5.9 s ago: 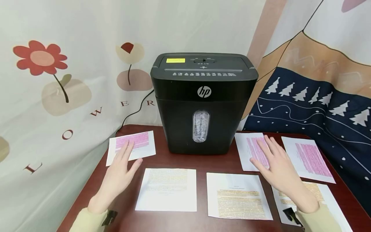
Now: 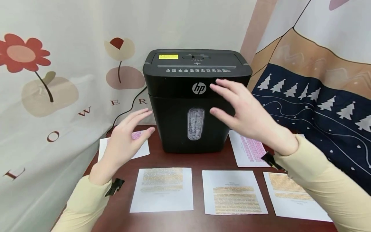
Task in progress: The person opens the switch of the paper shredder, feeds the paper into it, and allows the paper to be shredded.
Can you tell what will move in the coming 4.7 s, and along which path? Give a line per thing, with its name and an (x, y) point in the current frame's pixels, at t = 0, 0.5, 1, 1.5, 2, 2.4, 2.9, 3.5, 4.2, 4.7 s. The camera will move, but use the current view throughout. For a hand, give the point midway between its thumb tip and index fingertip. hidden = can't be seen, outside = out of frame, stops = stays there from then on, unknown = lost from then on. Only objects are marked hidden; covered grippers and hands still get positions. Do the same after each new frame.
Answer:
white sheet with orange-highlighted text: (163, 189) (163, 189) (163, 189) (163, 189) (165, 187) (167, 186) (171, 169) (182, 152) (191, 140) (200, 118)
left hand: (147, 121) (147, 150) (148, 165) (148, 170) (142, 175) (143, 176) (145, 161) (151, 157) (155, 147) (158, 124)
right hand: (207, 98) (189, 142) (183, 167) (178, 171) (180, 173) (184, 173) (193, 160) (206, 151) (220, 141) (236, 117)

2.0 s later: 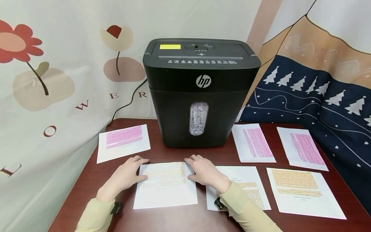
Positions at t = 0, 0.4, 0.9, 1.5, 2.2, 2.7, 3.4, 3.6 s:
white sheet with orange-highlighted text: (166, 184) (169, 183) (173, 166) (185, 149) (195, 138) (207, 115) (223, 59) (228, 47)
left hand: (143, 171) (144, 172) (146, 157) (152, 154) (156, 144) (160, 120) (160, 75) (160, 59)
right hand: (181, 169) (185, 169) (195, 157) (209, 148) (224, 137) (243, 113) (268, 53) (274, 37)

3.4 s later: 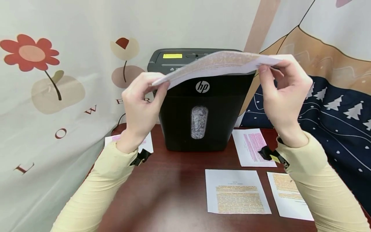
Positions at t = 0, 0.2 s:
white sheet with orange-highlighted text: (213, 65) (217, 56)
left hand: (162, 80) (162, 66)
right hand: (257, 60) (262, 46)

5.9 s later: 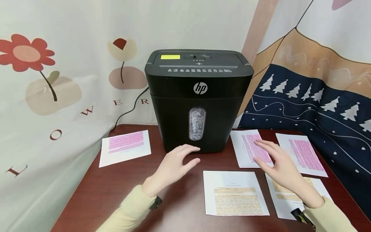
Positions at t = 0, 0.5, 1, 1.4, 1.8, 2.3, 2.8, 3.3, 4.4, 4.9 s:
white sheet with orange-highlighted text and heading: (234, 192) (234, 192) (234, 192) (235, 192) (234, 193) (231, 188) (226, 181) (220, 171) (211, 149) (209, 120)
left hand: (195, 155) (198, 168) (203, 178) (205, 181) (205, 173) (204, 167) (197, 162) (189, 163) (175, 147) (165, 122)
right hand: (250, 151) (248, 169) (247, 182) (246, 187) (245, 185) (250, 179) (246, 174) (244, 169) (240, 144) (243, 111)

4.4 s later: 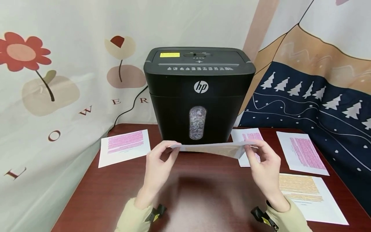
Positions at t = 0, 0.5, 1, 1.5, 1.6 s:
white sheet with orange-highlighted text and heading: (212, 150) (211, 120) (210, 79) (211, 33) (209, 35)
left hand: (175, 147) (165, 122) (156, 85) (157, 51) (158, 46)
right hand: (241, 144) (245, 111) (253, 71) (250, 30) (249, 26)

